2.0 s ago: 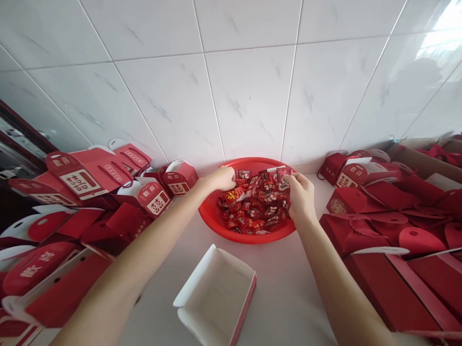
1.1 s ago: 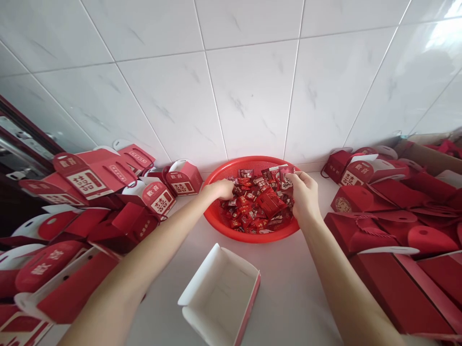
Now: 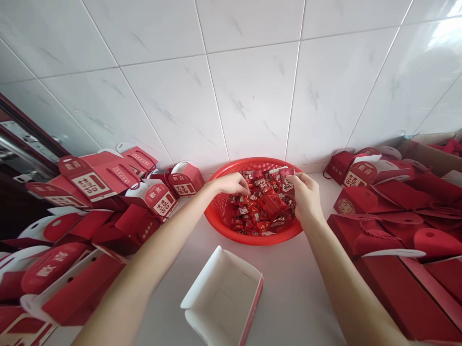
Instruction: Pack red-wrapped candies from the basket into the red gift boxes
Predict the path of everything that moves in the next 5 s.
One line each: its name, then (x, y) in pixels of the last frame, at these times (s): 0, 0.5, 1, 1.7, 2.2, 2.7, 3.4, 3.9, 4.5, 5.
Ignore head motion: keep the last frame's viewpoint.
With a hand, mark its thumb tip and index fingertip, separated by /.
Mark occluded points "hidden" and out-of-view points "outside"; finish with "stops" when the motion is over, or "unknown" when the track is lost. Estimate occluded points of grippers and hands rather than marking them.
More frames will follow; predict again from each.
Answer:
left hand: (249, 196)/(248, 198) (244, 203)/(245, 199) (242, 207)/(247, 206) (244, 221)/(245, 216) (241, 224)/(253, 224) (239, 218)/(239, 213) (239, 212)/(247, 212) (248, 207)/(262, 196) (248, 209)/(254, 206) (232, 182)/(236, 182)

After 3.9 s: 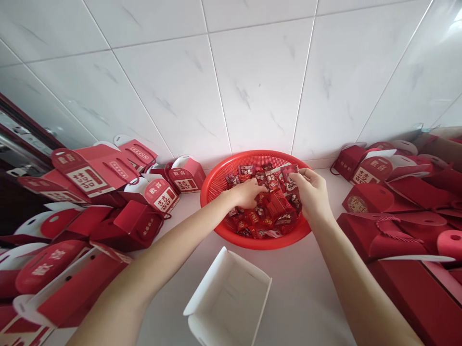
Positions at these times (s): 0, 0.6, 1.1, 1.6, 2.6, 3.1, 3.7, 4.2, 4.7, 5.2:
bunch of red-wrapped candies: (287, 176) (288, 174) (287, 174) (289, 175) (287, 169) (286, 169) (291, 165) (283, 172) (273, 180) (243, 247)
left hand: (253, 203)/(267, 192) (253, 205)/(259, 202) (235, 177)/(240, 178) (253, 193)/(258, 194) (261, 177)/(260, 183) (266, 193)/(269, 190) (253, 175)/(248, 183) (266, 175)/(256, 187) (257, 180)/(257, 185) (219, 274)/(220, 256)
right hand: (289, 174)/(290, 177) (290, 172)/(291, 177) (290, 173)/(291, 178) (290, 173)/(292, 176) (296, 163)/(297, 168) (295, 161)/(297, 167) (298, 159)/(302, 168) (290, 162)/(294, 169) (285, 167)/(288, 173) (272, 236)/(272, 230)

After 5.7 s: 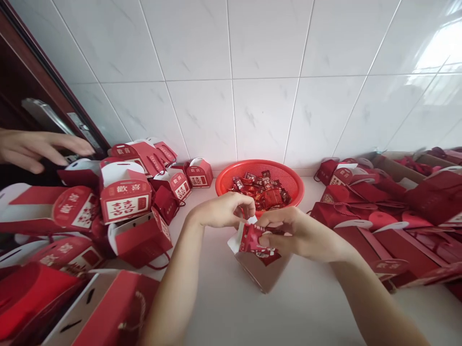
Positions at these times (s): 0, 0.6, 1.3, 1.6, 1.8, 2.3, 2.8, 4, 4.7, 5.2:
red gift box with white interior: (258, 256) (263, 251) (261, 247) (260, 248) (257, 251) (257, 251) (256, 251) (259, 248) stops
bunch of red-wrapped candies: (256, 239) (262, 236) (266, 242) (267, 241) (258, 242) (264, 257) (264, 252) hidden hidden hidden
left hand: (248, 227)/(250, 221) (249, 219)/(254, 216) (253, 217)/(254, 214) (251, 216)/(254, 214) (252, 217)/(253, 215) (253, 217)/(254, 215) (243, 219)/(247, 218) (257, 266)/(259, 243) (256, 256)/(254, 251) (257, 255)/(257, 246)
right hand: (259, 242)/(255, 245) (268, 230)/(270, 237) (275, 231)/(273, 241) (271, 227)/(271, 235) (264, 240)/(261, 245) (271, 247)/(274, 259) (261, 244)/(270, 254) (272, 260)/(267, 246) (267, 257)/(266, 251) (268, 257)/(266, 249)

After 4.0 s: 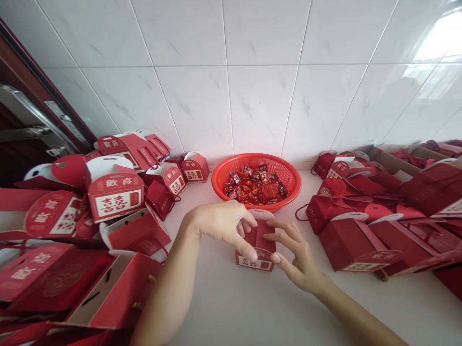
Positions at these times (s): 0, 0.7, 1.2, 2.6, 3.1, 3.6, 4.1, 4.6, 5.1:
left hand: (254, 261)/(257, 237) (253, 250)/(251, 246) (254, 249)/(254, 240) (253, 248)/(245, 247) (253, 247)/(243, 246) (252, 248)/(240, 246) (254, 248)/(245, 247) (254, 251)/(249, 246) (253, 251)/(246, 249)

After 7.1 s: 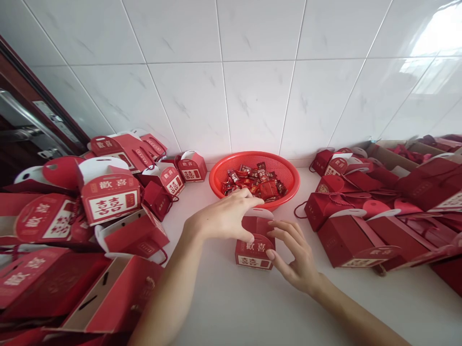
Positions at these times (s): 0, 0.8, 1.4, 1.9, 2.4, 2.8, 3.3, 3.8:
red gift box with white interior: (256, 242) (256, 243) (259, 247) (269, 247) (271, 248) (270, 247) (271, 248) (278, 250)
left hand: (253, 240)/(266, 206) (249, 237)/(249, 238) (250, 237)/(248, 236) (265, 234)/(260, 237) (268, 234)/(264, 235) (266, 245)/(265, 226) (262, 231)/(260, 229) (274, 213)/(264, 223)
right hand: (270, 247)/(268, 238) (270, 241)/(269, 236) (269, 242)/(267, 235) (276, 237)/(269, 235) (278, 235)/(270, 229) (264, 257)/(263, 217) (280, 243)/(275, 245) (293, 239)/(289, 240)

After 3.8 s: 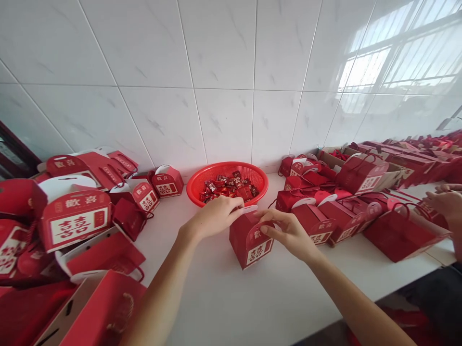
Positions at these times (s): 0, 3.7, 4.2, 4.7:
left hand: (246, 209)/(239, 220) outside unknown
right hand: (261, 226)/(259, 227) (204, 240)/(190, 237) (138, 283)/(121, 282) unknown

